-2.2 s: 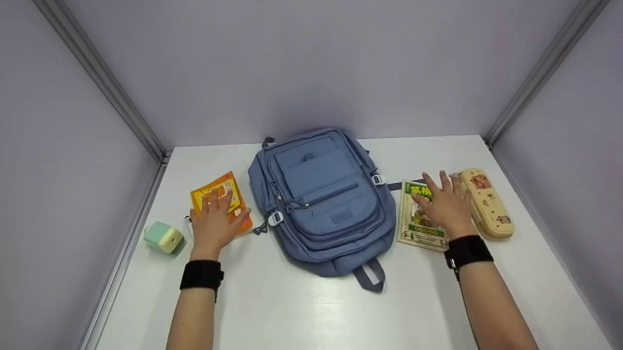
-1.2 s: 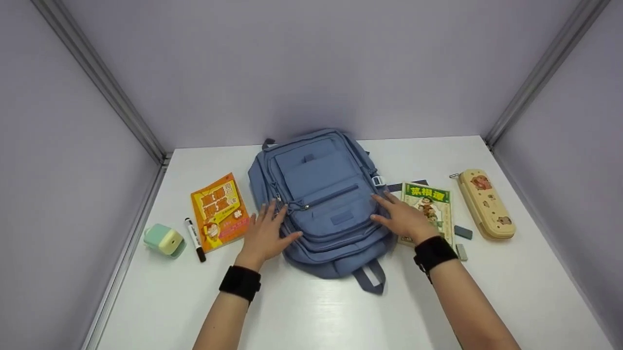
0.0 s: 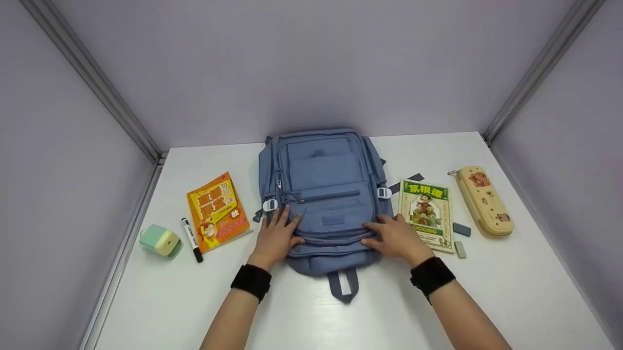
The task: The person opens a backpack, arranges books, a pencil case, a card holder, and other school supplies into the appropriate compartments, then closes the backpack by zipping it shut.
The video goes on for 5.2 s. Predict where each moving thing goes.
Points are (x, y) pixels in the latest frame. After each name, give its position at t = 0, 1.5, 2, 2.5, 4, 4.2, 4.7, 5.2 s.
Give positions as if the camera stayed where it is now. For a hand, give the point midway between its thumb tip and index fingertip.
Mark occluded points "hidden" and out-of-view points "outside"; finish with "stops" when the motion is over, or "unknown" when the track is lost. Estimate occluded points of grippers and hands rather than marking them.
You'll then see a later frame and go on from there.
left hand: (304, 226) (267, 198) (270, 196) (270, 196) (268, 232) (268, 237) (278, 248) (307, 254)
right hand: (363, 230) (350, 229) unknown

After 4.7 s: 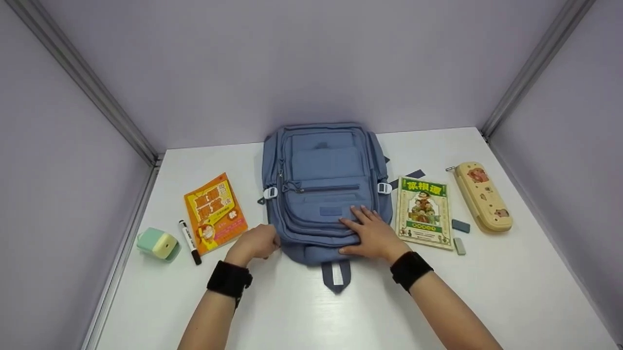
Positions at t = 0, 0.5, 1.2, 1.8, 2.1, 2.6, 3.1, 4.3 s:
left hand: (276, 248) (305, 255) (320, 254) (320, 239) (314, 237) (313, 234) stops

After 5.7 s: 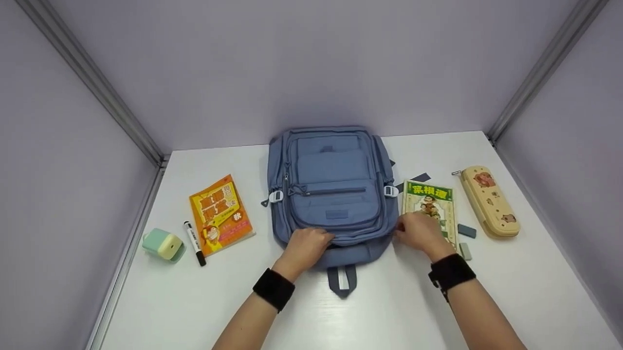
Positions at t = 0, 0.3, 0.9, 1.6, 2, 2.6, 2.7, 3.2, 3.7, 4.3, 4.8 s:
left hand: (329, 237) (324, 237) (327, 226) (322, 221) (316, 225) (316, 224) (316, 224) (313, 216) (311, 211) (310, 212) (300, 200)
right hand: (397, 231) (405, 227) (409, 212) (406, 199) (406, 189) (403, 192) (401, 190) (367, 206) (351, 219) (353, 215) (360, 200)

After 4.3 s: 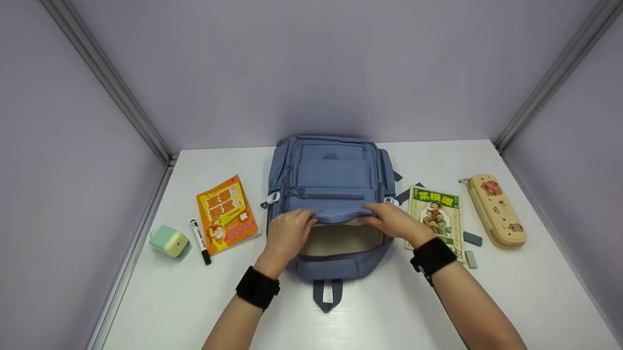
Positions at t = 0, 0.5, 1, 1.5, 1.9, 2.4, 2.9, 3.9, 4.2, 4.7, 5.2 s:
orange book: (228, 214) (228, 214) (228, 214) (228, 214) (228, 214) (228, 213) (228, 212) (234, 203) (240, 195) (246, 164) (286, 164)
left hand: (317, 214) (307, 202) (303, 200) (266, 204) (239, 222) (228, 233) (228, 232) (220, 216) (227, 205) (231, 183) (261, 180)
right hand: (359, 218) (366, 204) (375, 187) (374, 187) (373, 189) (372, 189) (371, 189) (371, 189) (371, 189) (371, 188) (373, 184)

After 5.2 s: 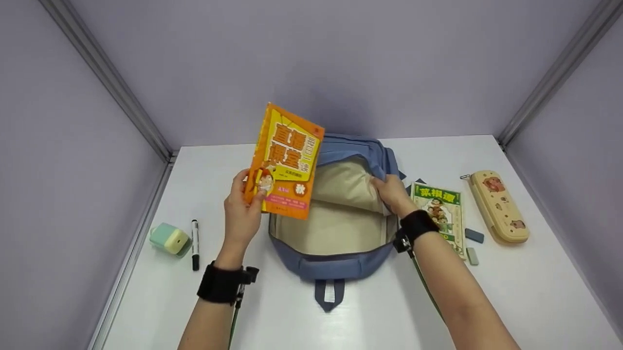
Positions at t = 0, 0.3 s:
orange book: (285, 162) (307, 183)
left hand: (261, 178) (278, 189)

